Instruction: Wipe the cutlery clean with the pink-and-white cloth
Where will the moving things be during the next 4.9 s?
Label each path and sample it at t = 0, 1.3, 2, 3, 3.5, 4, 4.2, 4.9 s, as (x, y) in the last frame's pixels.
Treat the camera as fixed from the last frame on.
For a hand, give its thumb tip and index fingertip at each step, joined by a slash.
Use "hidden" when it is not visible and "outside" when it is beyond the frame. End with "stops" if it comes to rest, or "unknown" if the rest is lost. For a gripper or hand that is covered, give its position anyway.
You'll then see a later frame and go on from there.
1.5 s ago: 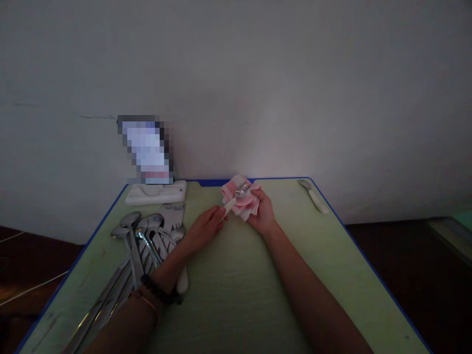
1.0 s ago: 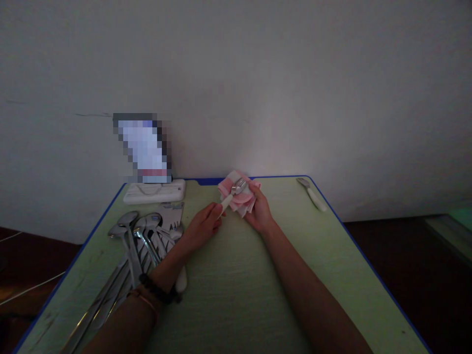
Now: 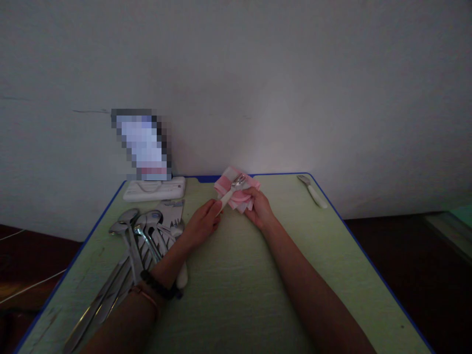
right hand: (243, 191)/(241, 184) (244, 192)/(241, 182) (242, 191)/(240, 182) (241, 184)/(238, 180) (239, 186)/(239, 183) (239, 186)/(236, 183) (239, 186)/(236, 184) (262, 175)/(248, 174)

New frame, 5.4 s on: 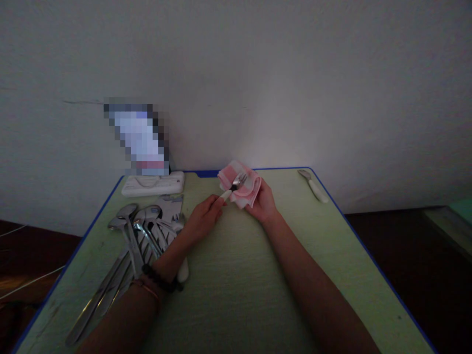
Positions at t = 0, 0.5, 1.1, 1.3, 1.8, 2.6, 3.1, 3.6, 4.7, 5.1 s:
pink-and-white cloth: (240, 184) (239, 185) (245, 183) (242, 184) (240, 184) (239, 185) (238, 185) (238, 187) (236, 195) (239, 203)
white-handled fork: (229, 192) (231, 193) (231, 193) (231, 193) (232, 194) (230, 195) (230, 194) (230, 194) (226, 215) (228, 226)
pile of metal cutlery: (138, 252) (138, 252) (138, 252) (138, 252) (138, 252) (138, 252) (138, 252) (138, 252) (139, 259) (135, 269)
left hand: (224, 198)/(226, 206) (224, 198)/(227, 207) (225, 199)/(226, 207) (225, 199)/(227, 207) (225, 199)/(226, 207) (225, 199)/(226, 208) (223, 199)/(225, 206) (222, 199)/(226, 207) (195, 246)/(184, 220) (202, 237)/(198, 217)
right hand: (252, 172)/(242, 170) (248, 172)/(243, 172) (255, 172)/(247, 166) (253, 172)/(246, 169) (249, 171)/(243, 171) (248, 171)/(242, 171) (247, 172)/(241, 172) (245, 171)/(239, 172) (246, 184)/(242, 189) (248, 190)/(245, 194)

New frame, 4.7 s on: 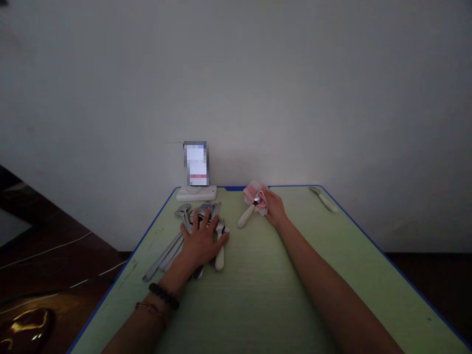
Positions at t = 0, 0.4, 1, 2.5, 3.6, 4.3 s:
white-handled fork: (249, 211) (251, 220) (256, 207) (251, 199) (252, 201) (253, 203)
pile of metal cutlery: (188, 238) (188, 239) (196, 232) stops
left hand: (227, 231)/(218, 215) (232, 223)/(229, 212) (254, 213)/(251, 216) (251, 205)/(248, 197) (252, 208)/(254, 199) (254, 210)/(256, 202)
right hand: (263, 187)/(261, 193) (265, 191)/(263, 196) (263, 188)/(260, 188) (275, 184)/(260, 183) (259, 190)/(254, 188) (263, 188)/(256, 187)

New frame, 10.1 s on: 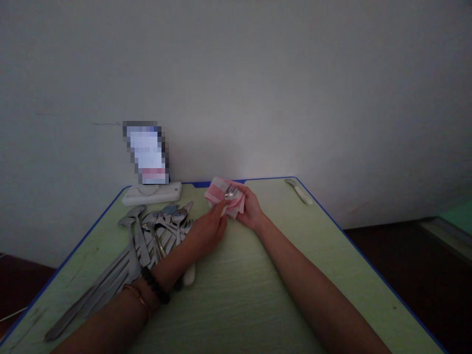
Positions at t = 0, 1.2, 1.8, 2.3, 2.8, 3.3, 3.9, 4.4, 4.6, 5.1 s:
pink-and-white cloth: (225, 197) (224, 197) (225, 197) (230, 195) (226, 196) (233, 190) (227, 198) stops
white-handled fork: (224, 206) (224, 207) (225, 208) (228, 210) (223, 204) (227, 204) (227, 216) stops
left hand: (225, 216)/(231, 202) (227, 216)/(228, 202) (228, 217)/(230, 203) (232, 224)/(233, 212) (230, 213)/(229, 211) (231, 216)/(230, 213) (233, 230)/(234, 226) (237, 243)/(233, 236) (238, 238)/(233, 234) (240, 235)/(235, 231)
right hand: (235, 186)/(225, 181) (233, 188)/(225, 186) (231, 188)/(223, 185) (235, 187)/(230, 181) (245, 178)/(223, 185) (243, 180)/(232, 172) (229, 188)/(228, 189) (228, 185)/(225, 190) (230, 185)/(230, 187) (225, 192)/(225, 192)

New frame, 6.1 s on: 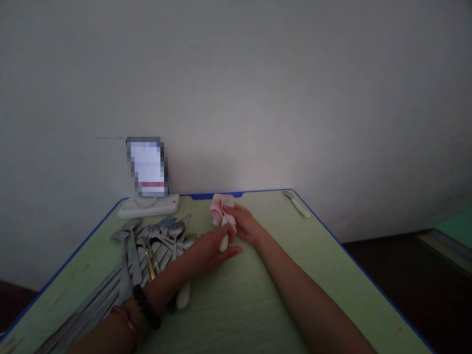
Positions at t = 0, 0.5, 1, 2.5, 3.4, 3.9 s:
pink-and-white cloth: (223, 210) (229, 206) stops
white-handled fork: (225, 229) (227, 224) (229, 224) (232, 215) stops
left hand: (238, 247)/(232, 243) (233, 249)/(234, 246) (235, 252)/(243, 244) (235, 232)/(230, 241) (234, 231)/(231, 238) (235, 234)/(233, 234)
right hand: (222, 205)/(221, 207) (228, 197)/(228, 199) (230, 195)/(230, 198) (242, 190)/(230, 192) (241, 190)/(228, 195) (239, 191)/(230, 196)

